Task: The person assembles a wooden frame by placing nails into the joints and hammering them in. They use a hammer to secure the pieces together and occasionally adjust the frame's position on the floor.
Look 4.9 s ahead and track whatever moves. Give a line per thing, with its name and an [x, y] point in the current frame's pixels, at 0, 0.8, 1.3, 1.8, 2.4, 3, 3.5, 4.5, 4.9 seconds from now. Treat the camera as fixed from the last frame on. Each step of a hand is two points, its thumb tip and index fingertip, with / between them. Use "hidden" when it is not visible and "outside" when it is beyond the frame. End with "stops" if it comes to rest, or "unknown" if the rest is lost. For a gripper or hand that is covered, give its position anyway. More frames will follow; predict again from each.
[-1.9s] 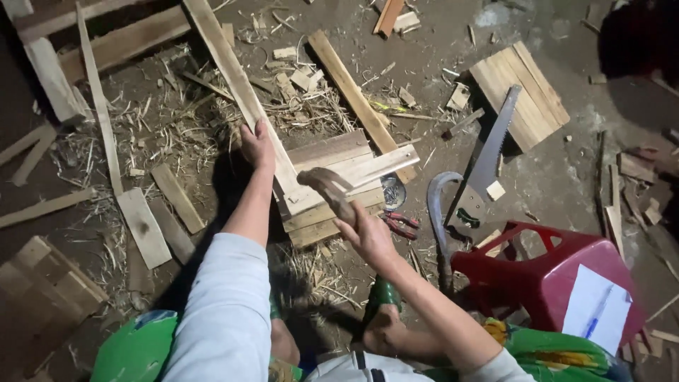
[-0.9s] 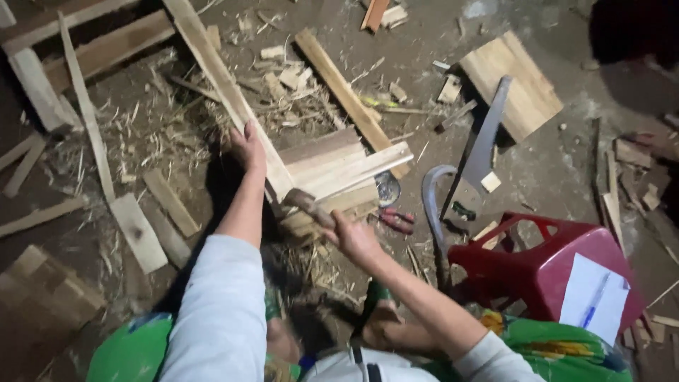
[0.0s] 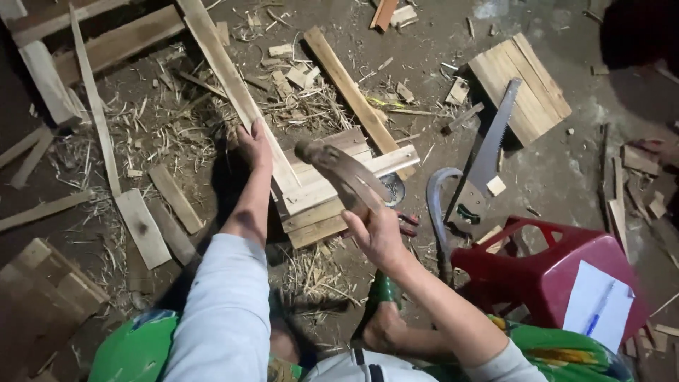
claw hammer with wooden handle: [367, 198] [349, 213] [379, 262] [392, 288] stops
L-shaped pale wooden frame: [279, 161] [279, 162] [280, 163] [273, 164] [262, 171] [241, 191] [240, 210] [284, 175] [287, 168]
left hand: [258, 119]/[241, 124] [257, 119]/[242, 124] [263, 120]/[246, 127] [255, 118]/[242, 125] [242, 129]/[230, 137] [216, 147]/[209, 150] [205, 144]/[205, 150] [257, 133]/[240, 138] [267, 123]/[254, 129]
right hand: [339, 217]/[349, 193] [337, 229]/[343, 212] [365, 273]/[369, 253] [357, 287]/[367, 274] [402, 154]/[397, 157] [379, 155]/[379, 155] [401, 123]/[381, 110] [426, 144]/[425, 140] [423, 152]/[421, 152]

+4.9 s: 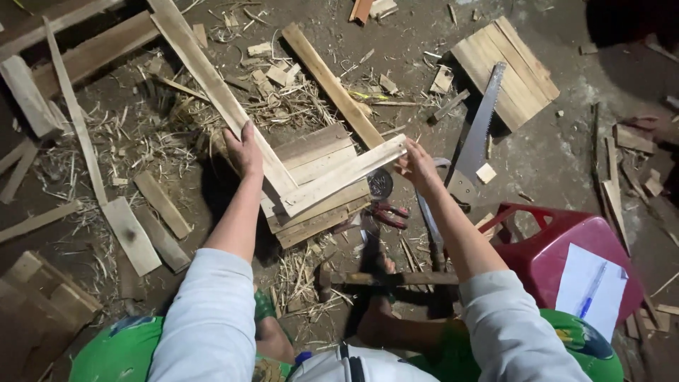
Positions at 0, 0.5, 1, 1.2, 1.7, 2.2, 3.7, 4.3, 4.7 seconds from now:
claw hammer with wooden handle: [384, 279] [389, 276] [358, 252] [338, 223] [337, 218] stops
left hand: [247, 122]/[235, 128] [258, 124]/[237, 129] [263, 119]/[242, 122] [263, 118]/[243, 122] [265, 119]/[245, 124] [264, 121]/[243, 124] [271, 120]/[253, 125] [270, 120]/[251, 123] [269, 121]/[246, 123]
right hand: [406, 141]/[406, 140] [373, 288]/[369, 270] [356, 263]/[362, 248] [325, 242]/[332, 223] [334, 226]/[331, 216] [341, 240]/[341, 215] [335, 235]/[340, 218] [323, 226]/[321, 204] [334, 232]/[344, 221]

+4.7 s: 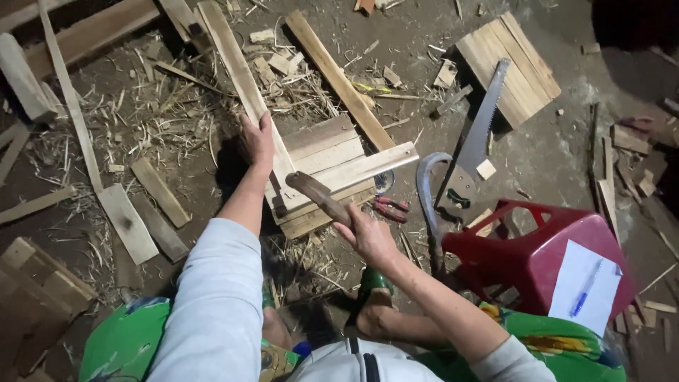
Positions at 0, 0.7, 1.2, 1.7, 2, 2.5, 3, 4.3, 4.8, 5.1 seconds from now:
claw hammer with wooden handle: [338, 212] [335, 213] [363, 240] [373, 285] [382, 278] stops
L-shaped pale wooden frame: [280, 157] [282, 162] [283, 162] [277, 164] [273, 164] [247, 167] [221, 197] [267, 186] [269, 145] [341, 165]
left hand: [269, 112]/[245, 113] [271, 114]/[248, 116] [273, 113]/[252, 115] [269, 116]/[245, 118] [263, 117]/[240, 120] [229, 120]/[209, 121] [195, 158]/[181, 166] [319, 128]/[290, 84] unknown
right hand: [335, 228]/[345, 216] [336, 230]/[346, 210] [356, 258]/[366, 242] [349, 285]/[365, 273] [416, 159]/[404, 165] [387, 141]/[383, 147] [349, 157]/[347, 157] [253, 217]/[265, 202] [296, 178]/[302, 159] [352, 150]/[374, 120]

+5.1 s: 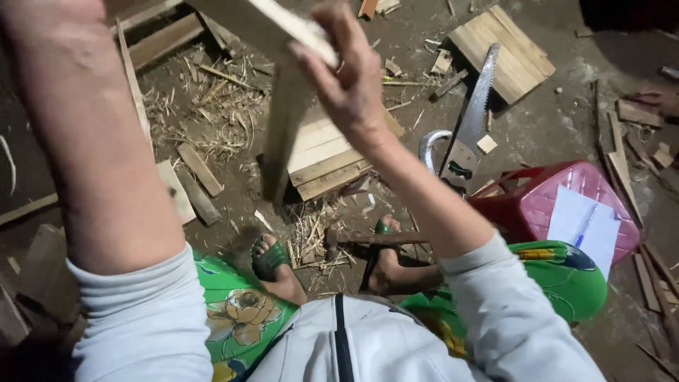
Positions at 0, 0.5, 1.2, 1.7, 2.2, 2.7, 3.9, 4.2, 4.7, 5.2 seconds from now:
L-shaped pale wooden frame: [286, 64] [434, 8] [512, 18] [520, 25] [507, 30] [433, 56] [362, 94] [404, 55] outside [476, 14]
long yellowish wooden plank: [392, 123] [392, 123] [392, 123] [362, 17] outside [237, 111] [269, 197] [217, 124] [205, 69] [280, 68]
right hand: [292, 48]/[306, 23] outside outside outside/[538, 1] outside [443, 3]/[434, 12] [348, 57]/[352, 72] [410, 7]/[406, 17] outside outside

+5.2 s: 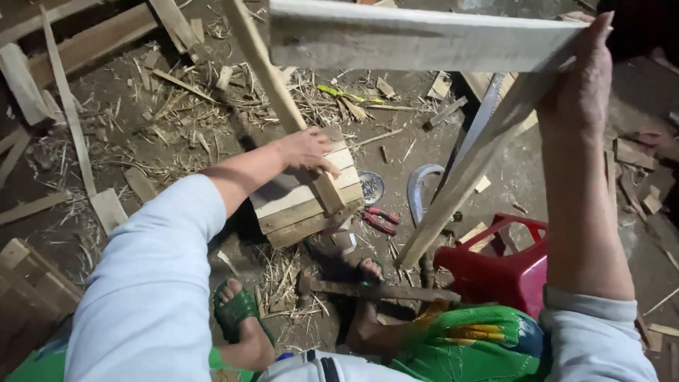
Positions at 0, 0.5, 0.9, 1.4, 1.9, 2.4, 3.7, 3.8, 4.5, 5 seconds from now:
L-shaped pale wooden frame: [525, 90] [486, 89] [387, 100] [258, 173] [202, 178] [182, 202] [212, 211] [214, 211] stops
long yellowish wooden plank: [282, 101] [310, 132] [313, 182] [313, 182] [313, 182] [313, 182] [313, 182] [313, 182] [313, 182] [289, 112]
left hand: [317, 164]/[342, 171] [321, 138]/[330, 143] [425, 285]/[426, 254] [209, 189]/[228, 166] [134, 138]/[165, 131] [150, 142]/[182, 146] [195, 173]/[210, 182] [197, 176]/[210, 184] [310, 190]/[302, 171] [322, 200]/[322, 180]
right hand: [615, 29]/[565, 19] [566, 6]/[528, 15] outside [337, 122]/[326, 124] [368, 122]/[373, 105] [348, 151]/[347, 150] [342, 190]/[347, 178] [342, 190]/[348, 178] [340, 187]/[346, 174] [335, 160]/[340, 150]

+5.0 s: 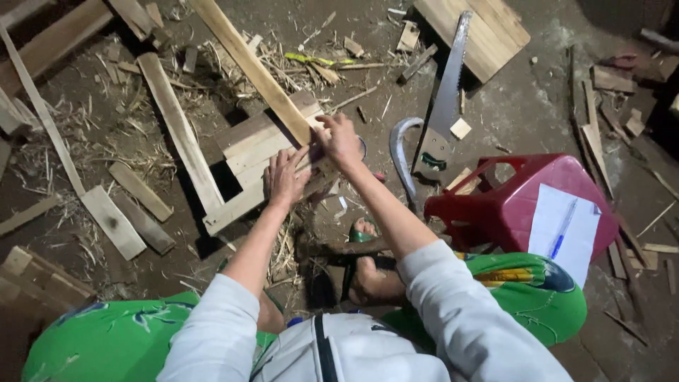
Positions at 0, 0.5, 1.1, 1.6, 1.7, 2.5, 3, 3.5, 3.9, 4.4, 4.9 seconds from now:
claw hammer with wooden handle: [363, 247] [363, 247] [363, 247] [363, 247] [363, 247] [363, 247] [363, 247] [363, 247] [363, 247] [363, 247] [377, 249]
long yellowish wooden plank: [255, 72] [251, 66] [267, 58] [276, 75] [276, 75] [271, 66] [265, 57] [271, 72] [269, 69] [278, 85] [278, 85]
right hand: [315, 129]/[319, 119] [292, 134]/[301, 109] [295, 121]/[306, 97] [327, 124]/[327, 125] [330, 136]/[328, 132] [319, 136]/[313, 118] [308, 134]/[304, 104] [344, 157]/[343, 150] [312, 138]/[306, 120] [355, 177]/[352, 171] [352, 256]/[353, 237]

